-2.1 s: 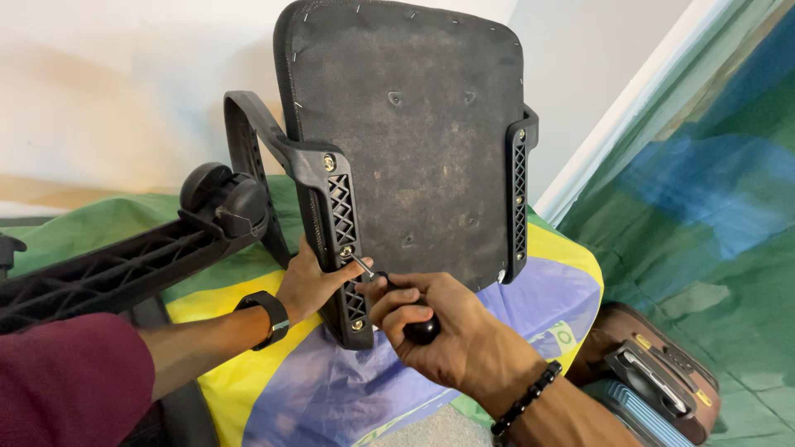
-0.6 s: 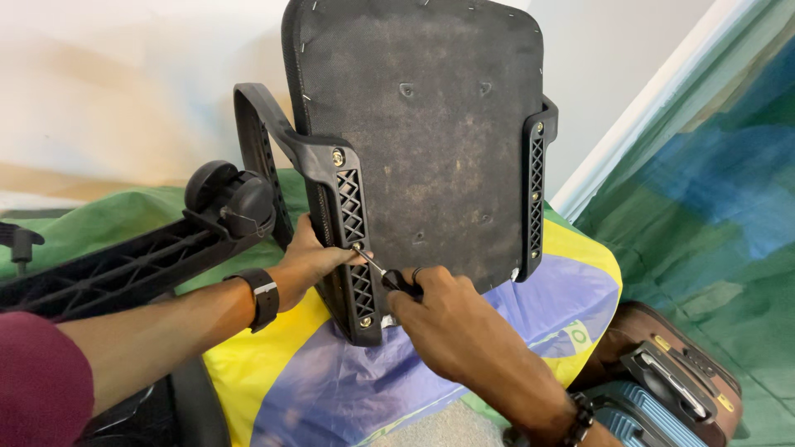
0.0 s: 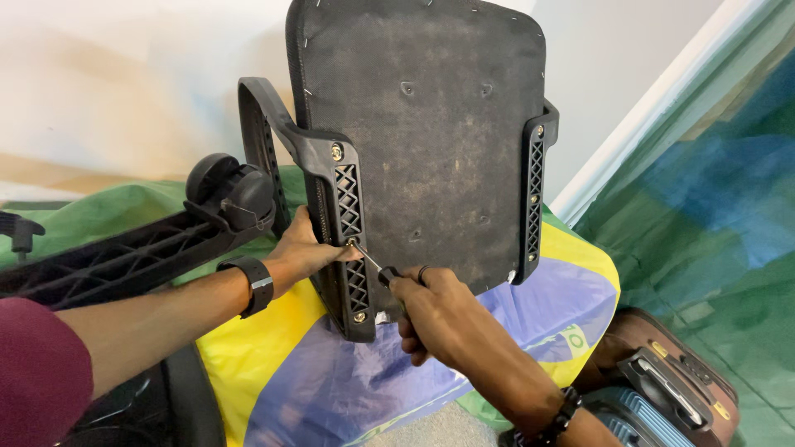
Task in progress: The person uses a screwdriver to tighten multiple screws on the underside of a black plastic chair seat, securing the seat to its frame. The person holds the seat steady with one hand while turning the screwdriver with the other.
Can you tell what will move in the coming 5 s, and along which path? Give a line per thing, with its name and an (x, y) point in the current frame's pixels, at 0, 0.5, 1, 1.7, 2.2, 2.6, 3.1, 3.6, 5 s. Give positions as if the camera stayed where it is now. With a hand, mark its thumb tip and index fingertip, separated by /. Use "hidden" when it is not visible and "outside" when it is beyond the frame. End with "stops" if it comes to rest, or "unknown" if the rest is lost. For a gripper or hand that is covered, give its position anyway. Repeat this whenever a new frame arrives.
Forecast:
left hand: (359, 252)/(328, 216) (359, 254)/(324, 214) (358, 256)/(323, 216) (361, 257)/(326, 211) (364, 256)/(336, 213) (364, 260)/(331, 221) (364, 257)/(339, 220) stops
right hand: (400, 289)/(404, 312) (403, 262)/(402, 277) (408, 279)/(404, 284) (407, 271)/(399, 286) (398, 318)/(415, 298) (403, 280)/(406, 308) (407, 294)/(413, 290) (390, 294)/(395, 297) (405, 274)/(410, 291)

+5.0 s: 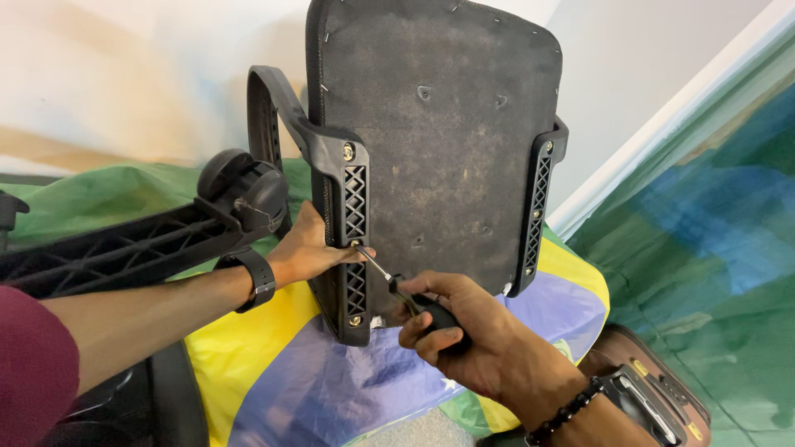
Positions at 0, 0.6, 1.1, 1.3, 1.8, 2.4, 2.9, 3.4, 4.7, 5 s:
black-handled screwdriver: (406, 294) (393, 284) (400, 296) (403, 295) (400, 284) (397, 296) (395, 287) (400, 296) (395, 285) (395, 279)
left hand: (372, 256)/(346, 221) (370, 262)/(346, 241) (370, 256)/(347, 237) (368, 257)/(348, 239) (368, 258)/(346, 233) (371, 257)/(350, 235) (372, 258)/(348, 228) (369, 255)/(349, 235) (373, 252)/(342, 226) (369, 256)/(323, 222)
right hand: (411, 284)/(414, 302) (396, 308)/(418, 313) (404, 282)/(401, 299) (401, 282)/(404, 304) (410, 282)/(377, 287) (397, 289)/(388, 328) (403, 281)/(369, 290) (403, 291)/(395, 312) (399, 279)/(397, 323) (402, 277)/(410, 316)

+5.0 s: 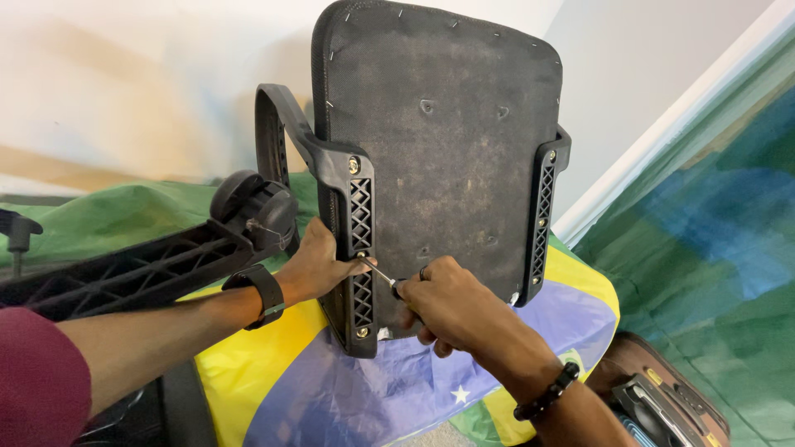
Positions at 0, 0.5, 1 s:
left hand: (374, 267)/(328, 236) (368, 265)/(333, 239) (348, 260)/(321, 261)
right hand: (407, 287)/(416, 325) (406, 288)/(396, 308) (395, 289)/(390, 326)

